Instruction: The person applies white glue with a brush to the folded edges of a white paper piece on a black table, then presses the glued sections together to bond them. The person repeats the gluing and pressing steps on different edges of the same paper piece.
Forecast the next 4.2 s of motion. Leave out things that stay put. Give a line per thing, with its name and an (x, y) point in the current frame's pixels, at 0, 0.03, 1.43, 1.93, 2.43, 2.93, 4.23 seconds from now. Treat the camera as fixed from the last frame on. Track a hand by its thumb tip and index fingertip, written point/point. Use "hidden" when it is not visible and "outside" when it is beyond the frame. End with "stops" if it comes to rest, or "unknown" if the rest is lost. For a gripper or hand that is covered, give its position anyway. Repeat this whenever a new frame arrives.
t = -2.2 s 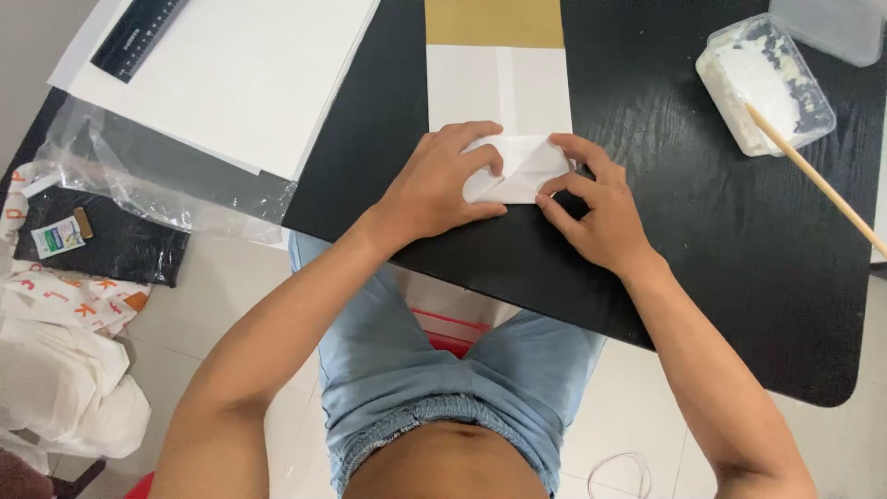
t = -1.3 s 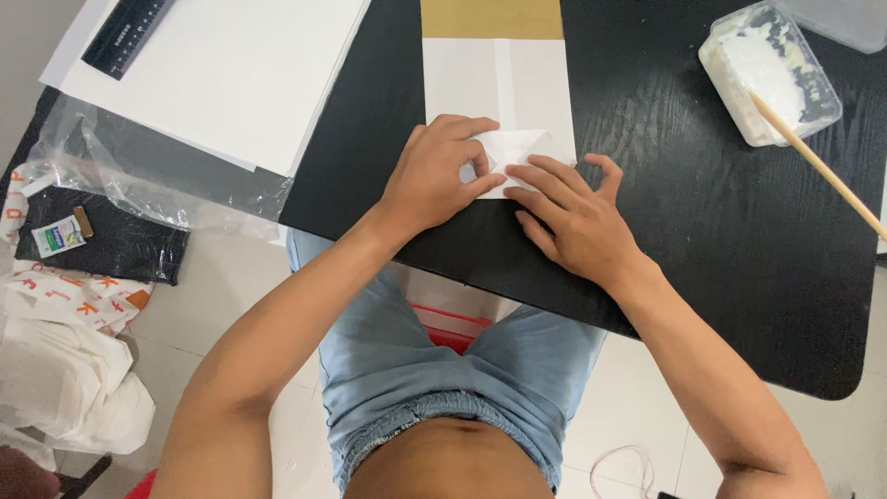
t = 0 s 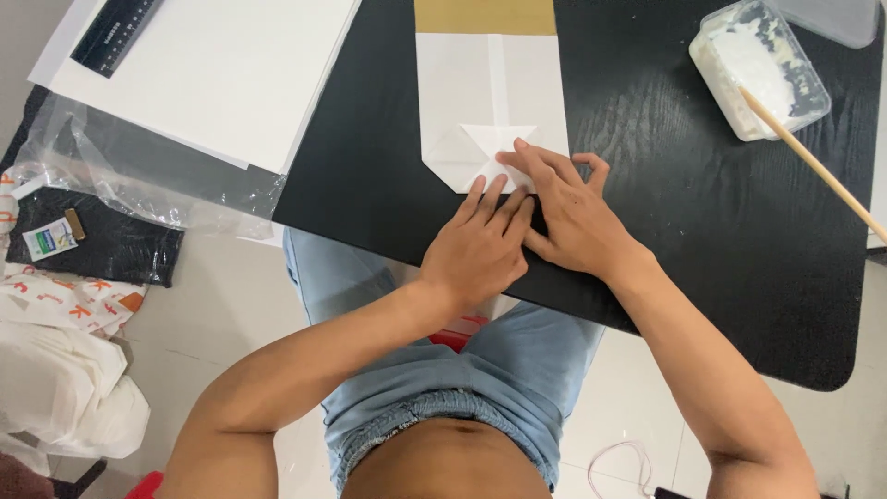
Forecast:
white folded paper bag with gold band: (491, 86) (491, 87) (516, 95) (511, 89) (510, 77) (509, 79) (505, 73)
left hand: (521, 245)/(531, 198) (520, 246)/(528, 197) (519, 236)/(520, 199) (510, 164)/(519, 120) (513, 183)/(510, 123) (507, 185)/(509, 130) (477, 176)/(478, 179)
right hand: (511, 217)/(517, 138) (512, 217)/(516, 138) (518, 217)/(512, 145) (515, 215)/(522, 134) (529, 206)/(530, 135) (580, 424)/(555, 377) (758, 182)/(763, 170)

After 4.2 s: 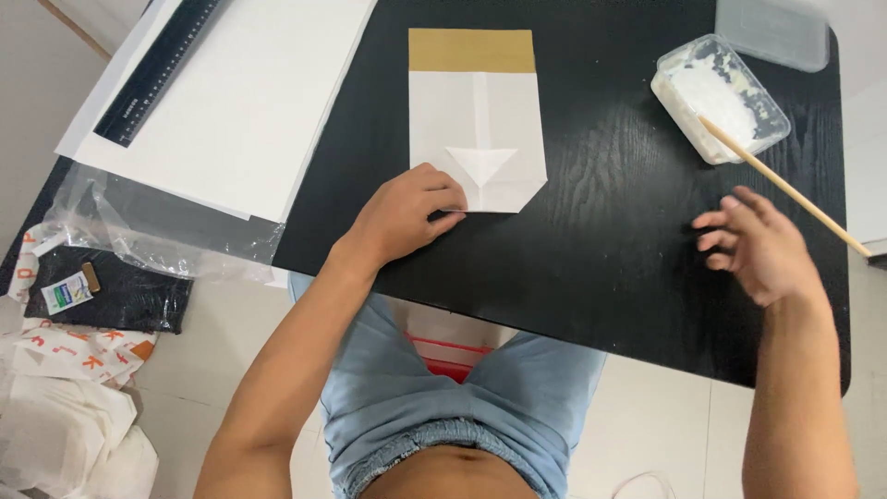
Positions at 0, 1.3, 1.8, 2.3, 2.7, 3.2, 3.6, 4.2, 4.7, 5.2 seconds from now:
long wooden glue brush: (784, 187) (806, 88) (812, 92) (806, 110) (840, 103) (834, 88) (830, 93) (683, 217) (663, 247) (660, 244)
right hand: (724, 202)/(730, 190) (797, 88)/(786, 85) (800, 94)/(790, 91) (852, 123)/(831, 107) (841, 104)/(837, 99) (820, 85)/(819, 87) (869, 100)/(852, 92) (669, 210)/(665, 211) (636, 238)/(633, 236) (627, 235)/(623, 234)

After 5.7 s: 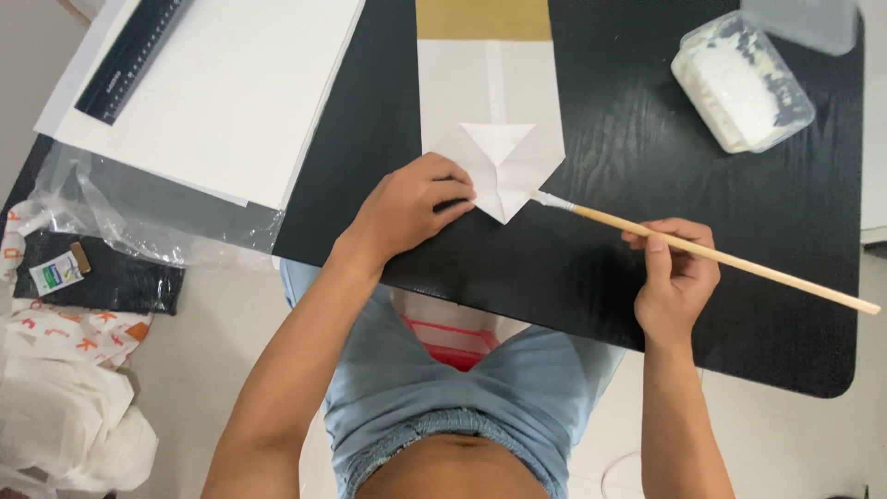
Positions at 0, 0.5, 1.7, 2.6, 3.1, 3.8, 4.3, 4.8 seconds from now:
long wooden glue brush: (701, 251) (708, 243) (704, 245) (691, 254) (697, 252) (696, 252) (711, 224) (666, 212)
left hand: (470, 204)/(472, 199) (471, 202)/(474, 194) (471, 202)/(471, 197) (471, 202)/(470, 198) (471, 201)/(471, 199) (470, 202)/(471, 196) (469, 203)/(470, 196) (465, 204)/(477, 169)
right hand: (655, 230)/(653, 229) (667, 227)/(673, 224) (641, 224)/(642, 223) (627, 238)/(628, 235) (627, 233)/(629, 230) (628, 233)/(627, 230) (667, 210)/(672, 210) (582, 198)/(588, 197)

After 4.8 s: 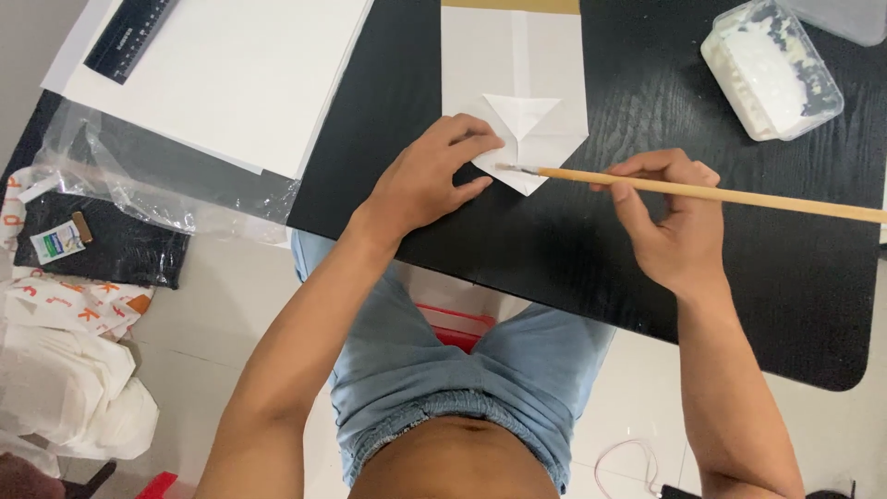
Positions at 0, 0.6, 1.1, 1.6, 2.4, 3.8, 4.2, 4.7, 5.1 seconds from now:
long wooden glue brush: (700, 191) (693, 207) (717, 188) (697, 114) (671, 100) (686, 106) (698, 129) (705, 126) outside
left hand: (485, 181)/(500, 144) (488, 177)/(496, 143) (487, 178)/(504, 135) (486, 176)/(505, 114) (485, 176)/(504, 112) (488, 176)/(504, 121) stops
right hand: (612, 175)/(618, 175) (601, 191)/(596, 184) (636, 171)/(637, 167) (607, 127)/(611, 129) (573, 124)/(572, 123) (585, 136)/(583, 140) (592, 145)/(593, 148) (587, 136)/(589, 138) (865, 72)/(864, 71)

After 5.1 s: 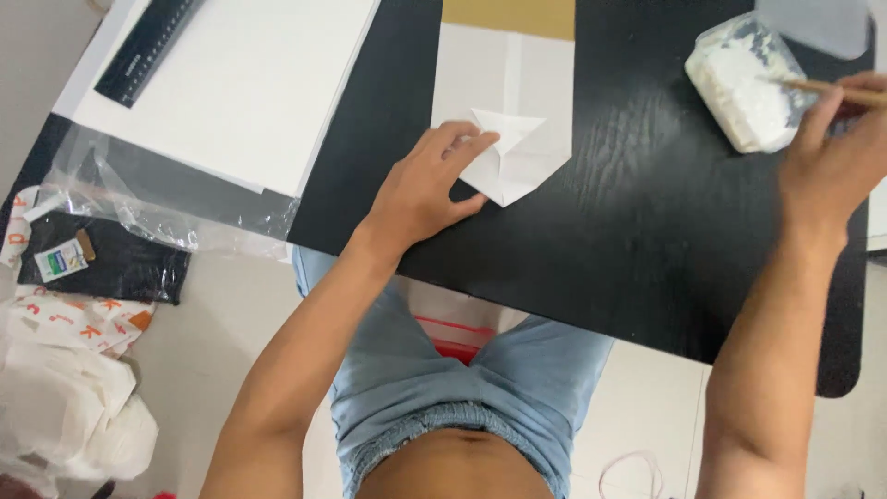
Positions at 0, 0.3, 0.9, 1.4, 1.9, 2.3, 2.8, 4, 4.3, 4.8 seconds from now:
long wooden glue brush: (859, 94) (871, 109) (861, 111) (773, 120) (681, 153) (686, 160) (698, 196) (663, 163) (657, 164) (657, 143)
right hand: (834, 90)/(834, 89) (834, 103)/(833, 102) (833, 110)/(830, 103) (767, 110)/(760, 120) (613, 159)/(608, 164) (619, 163)/(614, 167) (646, 186)/(641, 187) (573, 165)/(572, 165) (570, 167)/(570, 167) (565, 152)/(569, 153)

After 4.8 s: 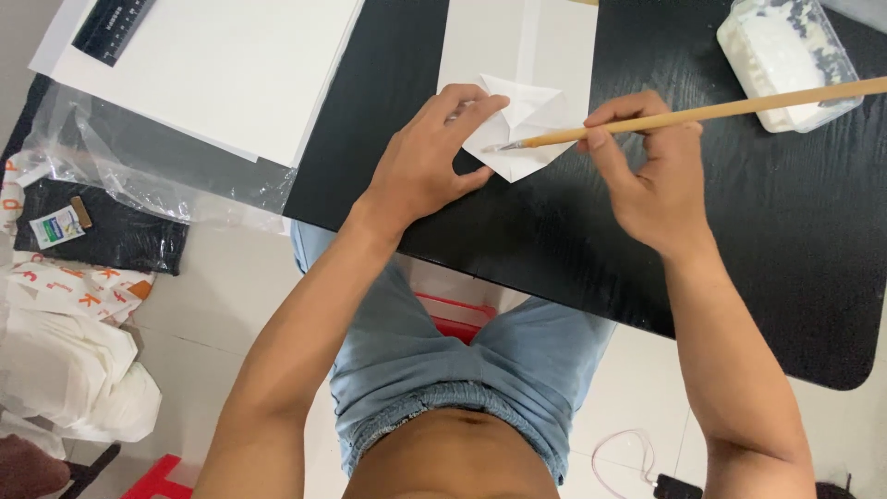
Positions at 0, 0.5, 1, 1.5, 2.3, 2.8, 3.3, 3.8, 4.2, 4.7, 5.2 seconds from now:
long wooden glue brush: (693, 115) (695, 99) (689, 81) (678, 67) (669, 66) (672, 69) (689, 72) (684, 78) (689, 71) (660, 68) (657, 66)
right hand: (588, 124)/(591, 125) (589, 113)/(589, 113) (573, 107)/(570, 113) (572, 108)/(568, 113) (581, 104)/(575, 108) (599, 103)/(590, 104) (597, 106)/(592, 109) (606, 110)/(601, 116) (622, 91)/(613, 99) (570, 107)/(565, 112) (587, 100)/(581, 104)

